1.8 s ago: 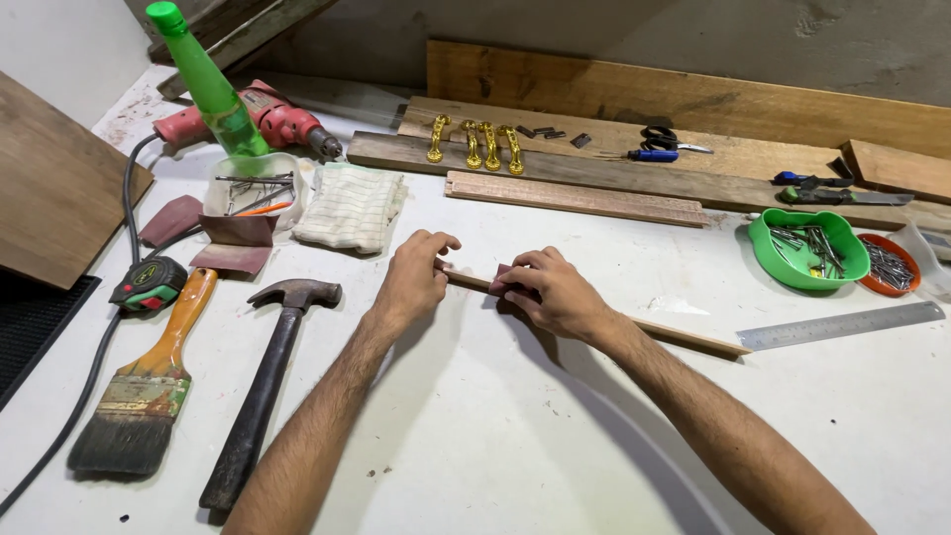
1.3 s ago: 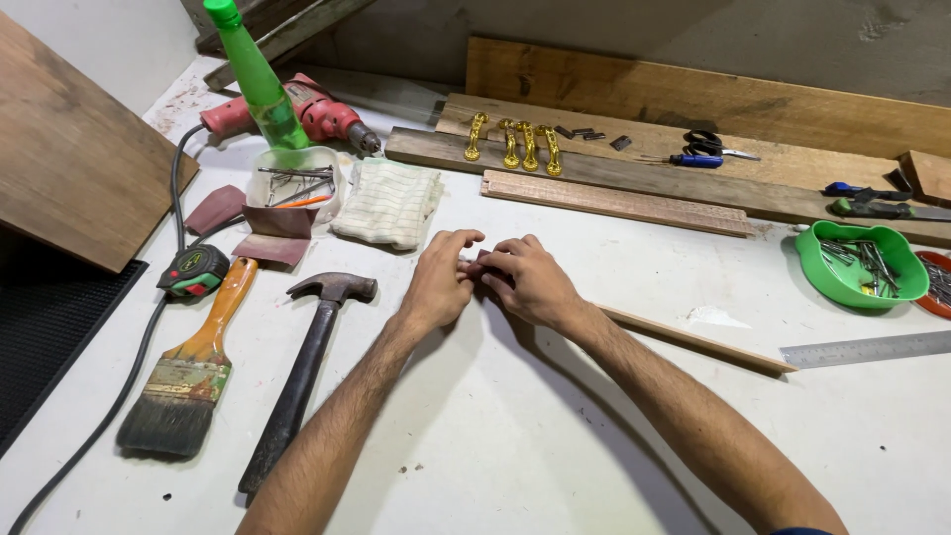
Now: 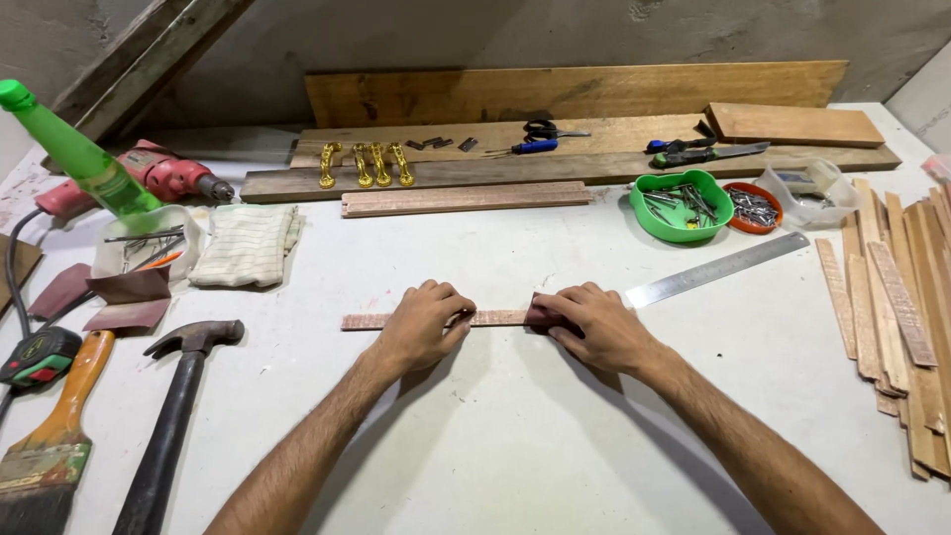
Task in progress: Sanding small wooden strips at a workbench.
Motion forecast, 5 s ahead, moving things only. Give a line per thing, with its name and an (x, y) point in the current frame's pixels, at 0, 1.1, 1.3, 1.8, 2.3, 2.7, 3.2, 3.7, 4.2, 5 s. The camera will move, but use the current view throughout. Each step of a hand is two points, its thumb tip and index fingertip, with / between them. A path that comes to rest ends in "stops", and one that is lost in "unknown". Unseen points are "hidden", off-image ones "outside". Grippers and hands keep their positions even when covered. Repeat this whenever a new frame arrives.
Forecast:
folded maroon sandpaper: (541, 312) (442, 313) (400, 314) (326, 314) (320, 317) (388, 303) (609, 305) (607, 312) (549, 305) (429, 302)
reddish speckled wooden strip: (487, 318) (494, 313) (489, 316) (486, 313) (485, 313) (508, 312) (485, 323) (483, 324) (478, 320) (463, 316)
left hand: (464, 325)/(468, 315) (330, 317)/(328, 295) (314, 317)/(327, 294) (301, 320)/(318, 279) (309, 325)/(313, 294) (368, 330)/(371, 290) (539, 333)/(550, 318) (558, 336)/(563, 324) (506, 316)/(521, 308) (414, 315)/(416, 303)
right hand: (552, 337)/(537, 302) (458, 331)/(447, 321) (417, 335)/(406, 325) (342, 331)/(337, 311) (339, 333)/(332, 310) (414, 319)/(394, 301) (618, 320)/(605, 305) (613, 332)/(597, 322) (563, 325)/(544, 311) (445, 322)/(430, 310)

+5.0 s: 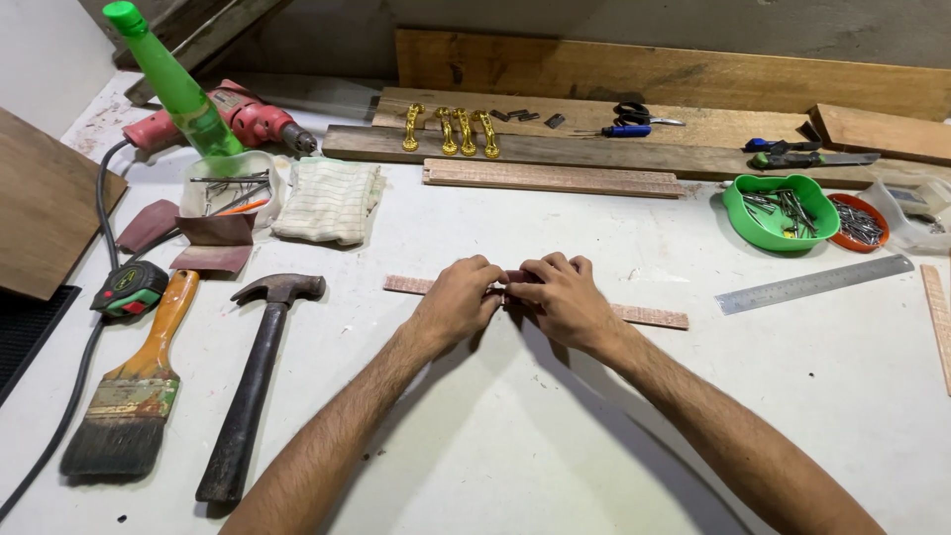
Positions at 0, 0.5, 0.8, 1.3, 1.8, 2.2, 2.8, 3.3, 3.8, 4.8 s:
folded maroon sandpaper: (517, 285) (491, 280) (459, 276) (437, 271) (531, 305) (716, 366) (770, 387) (766, 394) (811, 403) (811, 403)
reddish speckled wooden strip: (535, 302) (541, 299) (547, 302) (549, 299) (521, 311) (521, 311) (521, 311) (521, 311) (541, 317) (540, 259)
left hand: (498, 296)/(500, 284) (433, 292)/(433, 256) (422, 291)/(431, 254) (410, 296)/(420, 249) (534, 339)/(553, 287) (735, 396)/(768, 353) (806, 410)/(828, 374) (733, 353)/(742, 327) (568, 326)/(566, 302) (506, 260)/(502, 247)
right hand: (524, 306)/(510, 292) (493, 302)/(483, 288) (459, 302)/(451, 281) (440, 302)/(420, 269) (553, 337)/(552, 314) (779, 420)/(774, 382) (837, 419)/(843, 392) (798, 388)/(803, 360) (658, 351)/(653, 320) (637, 272)/(626, 259)

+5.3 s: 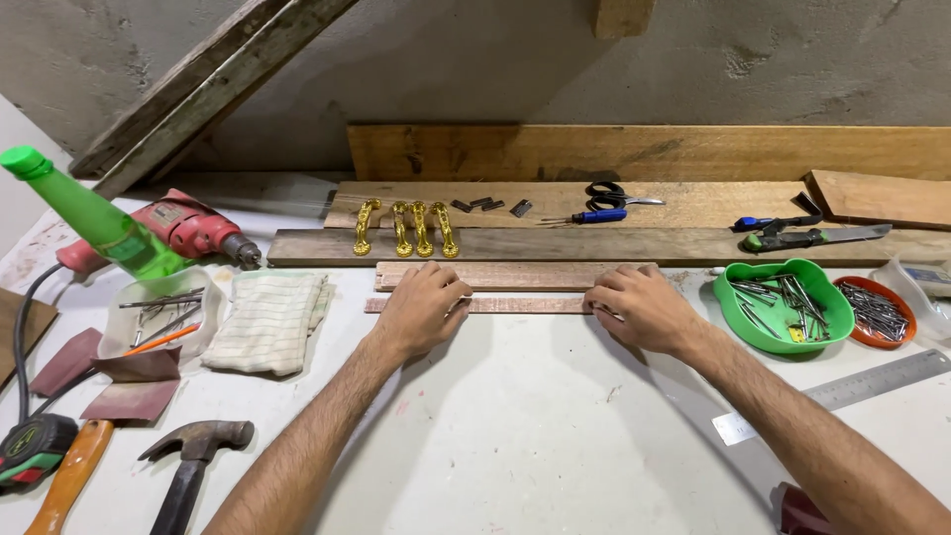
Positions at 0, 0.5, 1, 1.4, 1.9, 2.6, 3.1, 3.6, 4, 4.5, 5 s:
left hand: (465, 307)/(461, 300) (469, 301)/(470, 299) (502, 338)/(505, 326) (673, 407)/(678, 394) (943, 534)/outside outside outside outside outside outside outside
right hand: (598, 315)/(591, 305) (602, 308)/(600, 302) (640, 342)/(636, 332) (834, 451)/(827, 431) outside outside outside outside outside outside outside

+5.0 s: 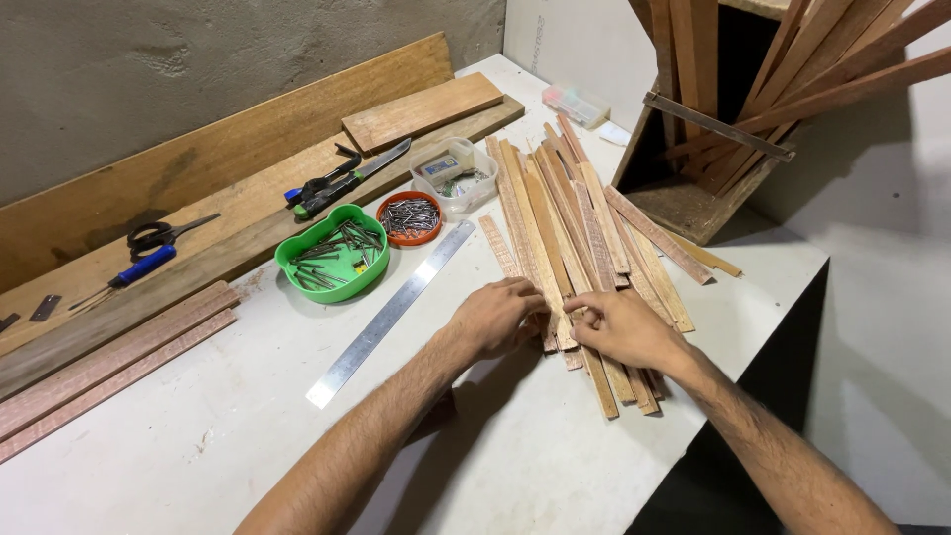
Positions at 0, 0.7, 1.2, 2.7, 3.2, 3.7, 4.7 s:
left hand: (529, 329)/(543, 310) (518, 330)/(561, 296) (528, 329)/(556, 297) (537, 328)/(571, 297) (529, 327)/(571, 294) (539, 329)/(576, 293) (547, 350)/(578, 301)
right hand: (578, 330)/(571, 308) (605, 314)/(596, 273) (593, 319)/(595, 310) (587, 311)/(582, 288) (592, 305)/(595, 302) (588, 317)/(585, 305) (593, 314)/(595, 279)

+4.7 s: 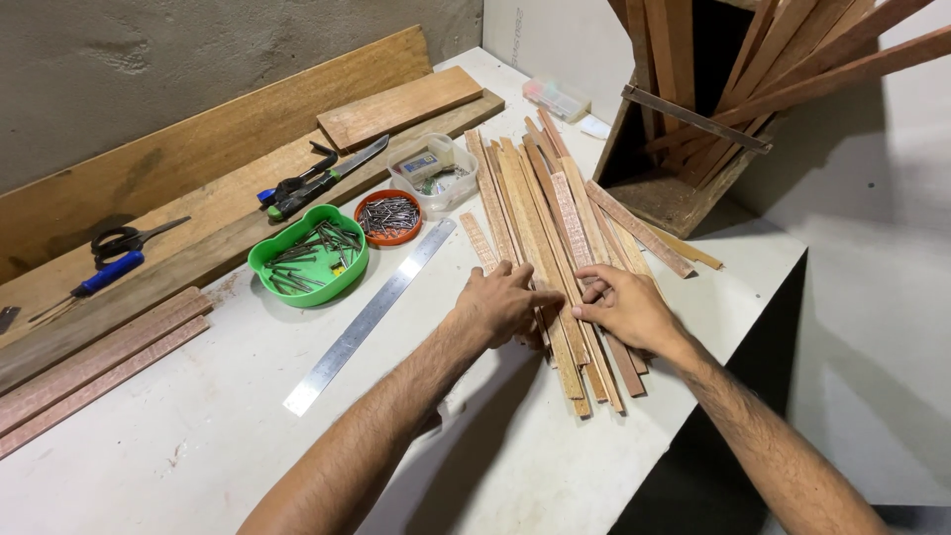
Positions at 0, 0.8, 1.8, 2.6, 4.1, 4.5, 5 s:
left hand: (531, 350)/(562, 299) (522, 337)/(558, 299) (518, 339)/(552, 293) (511, 329)/(546, 293) (505, 325)/(545, 296) (514, 327)/(535, 296) (515, 309)/(533, 283)
right hand: (577, 312)/(578, 276) (568, 320)/(580, 304) (573, 306)/(576, 294) (562, 321)/(573, 301) (576, 279)/(569, 257) (562, 305)/(574, 287) (580, 298)/(578, 273)

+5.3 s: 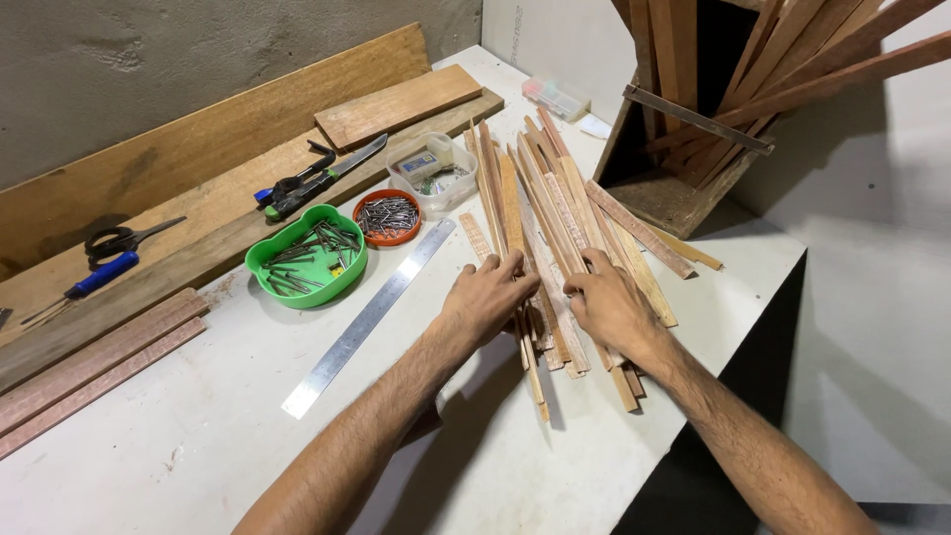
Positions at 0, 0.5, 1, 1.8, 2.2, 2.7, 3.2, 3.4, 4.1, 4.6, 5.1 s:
folded maroon sandpaper: (423, 421) (423, 421) (423, 421) (423, 421) (423, 421) (423, 421) (423, 421) (423, 421) (423, 421) (423, 421) (386, 402)
pale wooden strip: hidden hidden hidden (518, 323) (520, 314) (545, 274) (397, 280) (286, 365) outside outside outside
left hand: (507, 311)/(528, 278) (503, 313)/(528, 280) (495, 329)/(521, 270) (499, 313)/(508, 277) (491, 310)/(505, 278) (515, 310)/(521, 283) (423, 303)/(419, 261) (322, 372)/(306, 353) outside (189, 508)/(168, 497) (319, 464)/(307, 440)
right hand: (578, 301)/(575, 291) (573, 304)/(580, 300) (591, 272)/(599, 269) (556, 303)/(562, 290) (520, 329)/(543, 331) (546, 293)/(557, 296) (485, 308)/(486, 295) (387, 377)/(390, 347) (130, 528)/(122, 504) (264, 481)/(259, 440) (365, 453)/(354, 424)

